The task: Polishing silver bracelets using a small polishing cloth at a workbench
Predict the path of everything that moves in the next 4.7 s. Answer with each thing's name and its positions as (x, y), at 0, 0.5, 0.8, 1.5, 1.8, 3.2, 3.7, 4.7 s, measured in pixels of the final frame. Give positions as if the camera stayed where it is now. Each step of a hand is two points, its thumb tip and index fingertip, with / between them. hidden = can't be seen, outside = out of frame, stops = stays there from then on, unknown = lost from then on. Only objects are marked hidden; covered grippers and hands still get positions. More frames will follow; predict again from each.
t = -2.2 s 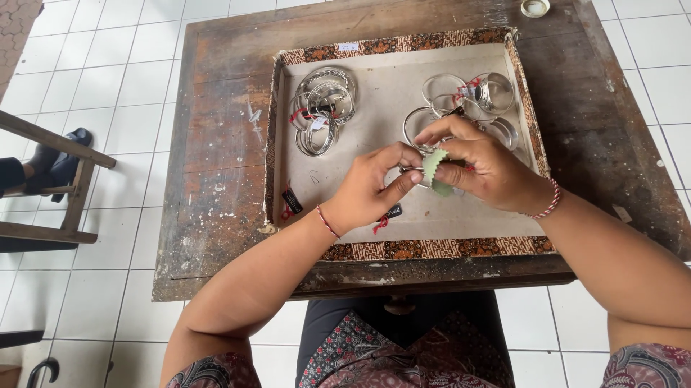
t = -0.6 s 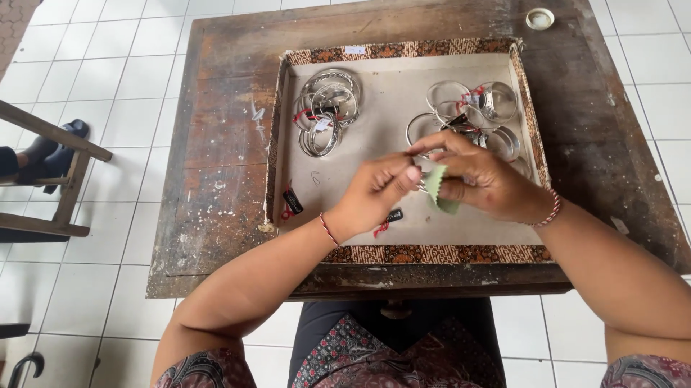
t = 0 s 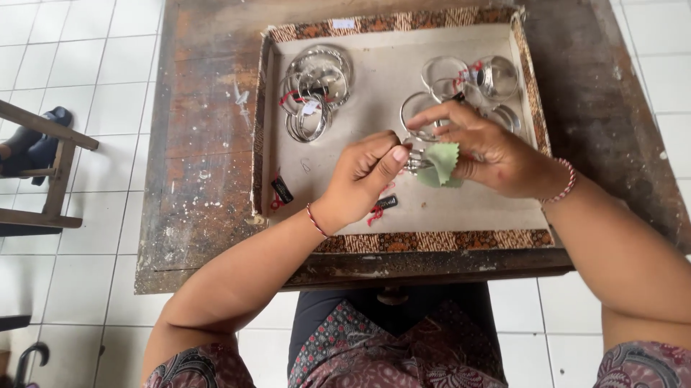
green polishing cloth: (441, 164) (441, 164) (440, 163) (428, 169) (428, 156) (443, 126) (434, 131) (442, 130)
bunch of silver bracelets with tags: (416, 160) (418, 158) (416, 158) (409, 163) (411, 143) (424, 126) stops
left hand: (402, 148)/(393, 176) (409, 154)/(387, 172) (406, 154)/(390, 176) (408, 157)/(392, 185) (400, 149)/(384, 183) (413, 117)/(399, 154) stops
right hand: (438, 173)/(425, 164) (438, 170)/(436, 166) (439, 170)/(439, 167) (428, 180)/(429, 176) (422, 167)/(422, 164) (439, 128)/(429, 127) (433, 136)/(424, 137) (438, 132)/(430, 141)

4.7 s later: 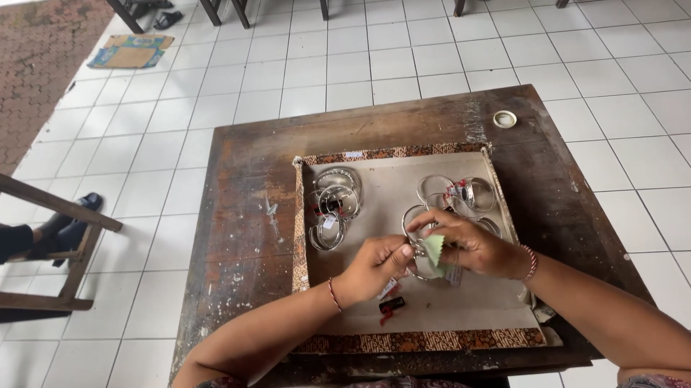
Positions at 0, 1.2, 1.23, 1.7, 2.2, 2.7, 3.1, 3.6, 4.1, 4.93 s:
green polishing cloth: (434, 251) (440, 259) (438, 262) (435, 259) (440, 264) (441, 257) (435, 265) (434, 265) (432, 262) (427, 258)
left hand: (412, 243)/(402, 272) (406, 261)/(404, 278) (409, 263)/(405, 279) (407, 259)/(407, 278) (407, 253)/(407, 277) (414, 260)/(421, 280) (416, 259)/(419, 273) (408, 249)/(419, 271) (409, 252)/(415, 268) (410, 250)/(413, 271)
right hand: (430, 254)/(425, 258) (438, 264)/(424, 264) (435, 266)/(425, 265) (434, 267)/(437, 264) (435, 273)/(429, 262) (432, 258)/(428, 266) (431, 269)/(426, 269) (430, 268)/(425, 265) (432, 265)/(417, 255) (424, 257)/(429, 261)

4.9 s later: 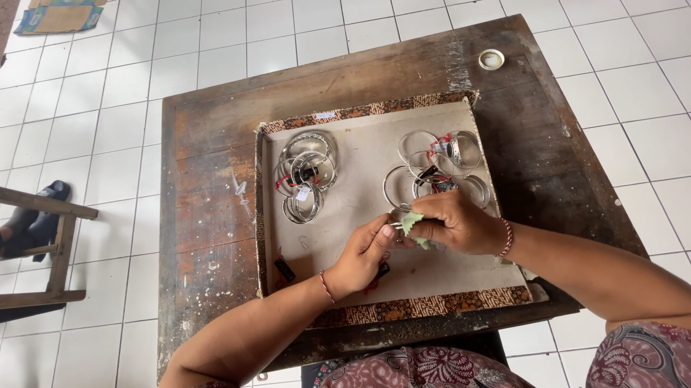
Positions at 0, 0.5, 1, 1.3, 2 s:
green polishing cloth: (412, 226) (413, 221) (422, 221) (422, 232) (423, 240)
left hand: (393, 222)/(398, 243) (390, 226)/(389, 251) (397, 227)/(404, 242) (388, 226)/(401, 224) (389, 230)/(406, 221)
right hand: (409, 227)/(415, 229) (412, 221)/(416, 220) (417, 222)/(409, 217) (421, 246)/(412, 234) (418, 248)/(424, 245)

